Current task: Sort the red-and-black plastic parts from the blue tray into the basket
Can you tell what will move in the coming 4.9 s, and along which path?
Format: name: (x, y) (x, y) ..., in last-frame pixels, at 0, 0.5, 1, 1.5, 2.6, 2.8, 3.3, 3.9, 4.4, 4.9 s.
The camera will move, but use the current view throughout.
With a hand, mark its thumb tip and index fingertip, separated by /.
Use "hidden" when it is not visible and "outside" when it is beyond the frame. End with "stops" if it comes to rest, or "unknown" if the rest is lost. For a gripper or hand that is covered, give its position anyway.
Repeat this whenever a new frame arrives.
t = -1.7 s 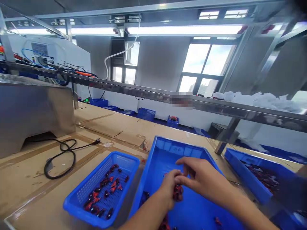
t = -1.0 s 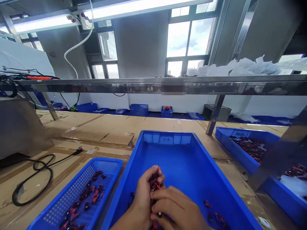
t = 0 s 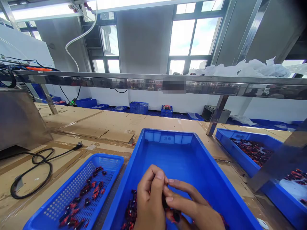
handful of red-and-black plastic parts: (164, 201) (164, 201) (161, 189) (162, 190) (169, 193) (171, 189) (169, 184) (167, 194) (162, 184) (166, 189)
left hand: (162, 170)/(164, 186) (160, 169)/(164, 178) (160, 163)/(166, 172) (159, 161)/(172, 166) (173, 168)/(181, 191) (172, 170)/(178, 167) (169, 170)/(182, 164) (165, 161)/(183, 172) (164, 168)/(168, 177) (166, 170)/(171, 176)
right hand: (172, 210)/(166, 201) (172, 203)/(166, 191) (174, 196)/(169, 189) (194, 172)/(183, 168) (183, 182)/(181, 173) (192, 168)/(189, 167) (189, 166)/(187, 181) (193, 163)/(186, 175) (166, 222)/(161, 200) (166, 204)/(167, 189)

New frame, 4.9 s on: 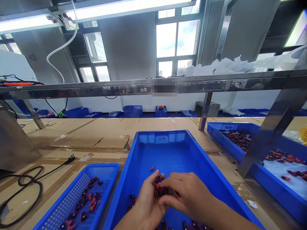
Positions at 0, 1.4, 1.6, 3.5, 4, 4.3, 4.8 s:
handful of red-and-black plastic parts: (161, 188) (161, 181) (159, 183) (156, 190) (159, 184) (161, 185) (161, 188)
left hand: (160, 171)/(164, 176) (150, 165)/(158, 166) (150, 164)/(158, 175) (155, 168)/(158, 174) (154, 171)/(158, 172) (153, 175)/(159, 173) (153, 174)/(162, 173)
right hand: (160, 203)/(161, 189) (165, 192)/(160, 180) (169, 191)/(166, 182) (151, 190)/(144, 185) (171, 196)/(161, 186) (174, 199)/(165, 188) (167, 206)/(159, 188)

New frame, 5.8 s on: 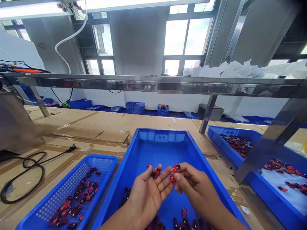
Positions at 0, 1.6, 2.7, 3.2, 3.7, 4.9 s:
left hand: (155, 166)/(160, 167) (95, 176)/(91, 175) (179, 167)/(180, 175) (175, 163)/(180, 170) (176, 161)/(181, 178) (175, 158)/(180, 162)
right hand: (174, 174)/(172, 177) outside (177, 175)/(173, 165) (183, 168)/(177, 157) (189, 167)/(185, 154) (173, 176)/(175, 174)

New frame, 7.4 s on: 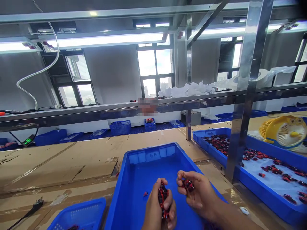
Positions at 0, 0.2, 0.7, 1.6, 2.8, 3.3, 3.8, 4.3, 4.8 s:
handful of red-and-black plastic parts: (163, 201) (162, 199) (171, 204) (171, 209) (161, 196) (161, 198) (161, 200) (159, 196) (160, 198)
left hand: (160, 177)/(167, 184) (159, 175)/(167, 179) (168, 178)/(172, 178) (169, 181)/(176, 179) (153, 177)/(161, 183) unknown
right hand: (182, 170)/(182, 179) (170, 188)/(173, 192) (175, 198)/(177, 196) (179, 190)/(173, 184) unknown

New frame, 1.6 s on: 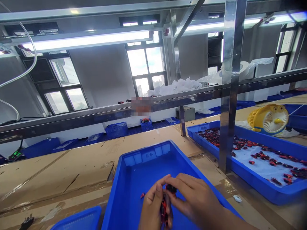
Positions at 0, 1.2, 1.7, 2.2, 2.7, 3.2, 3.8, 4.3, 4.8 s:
handful of red-and-black plastic parts: (164, 210) (157, 196) (156, 198) (156, 200) (153, 197) (154, 199) (154, 199) (153, 200) (156, 198)
left hand: (160, 182)/(170, 178) (148, 178)/(156, 183) unknown

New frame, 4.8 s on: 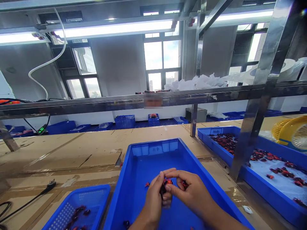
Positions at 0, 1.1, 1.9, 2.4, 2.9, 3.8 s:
handful of red-and-black plastic parts: (165, 188) (167, 191) (159, 187) (159, 188) (163, 192) (175, 183)
left hand: (164, 169)/(173, 173) (162, 169)/(175, 172) (153, 168)/(161, 168) (155, 169)/(164, 166) (156, 173)/(165, 176) (172, 174)/(177, 177)
right hand: (167, 187)/(165, 179) (173, 189)/(167, 183) (172, 173)/(173, 179) (169, 192)/(166, 185) (166, 201)/(164, 197) (174, 186)/(172, 178)

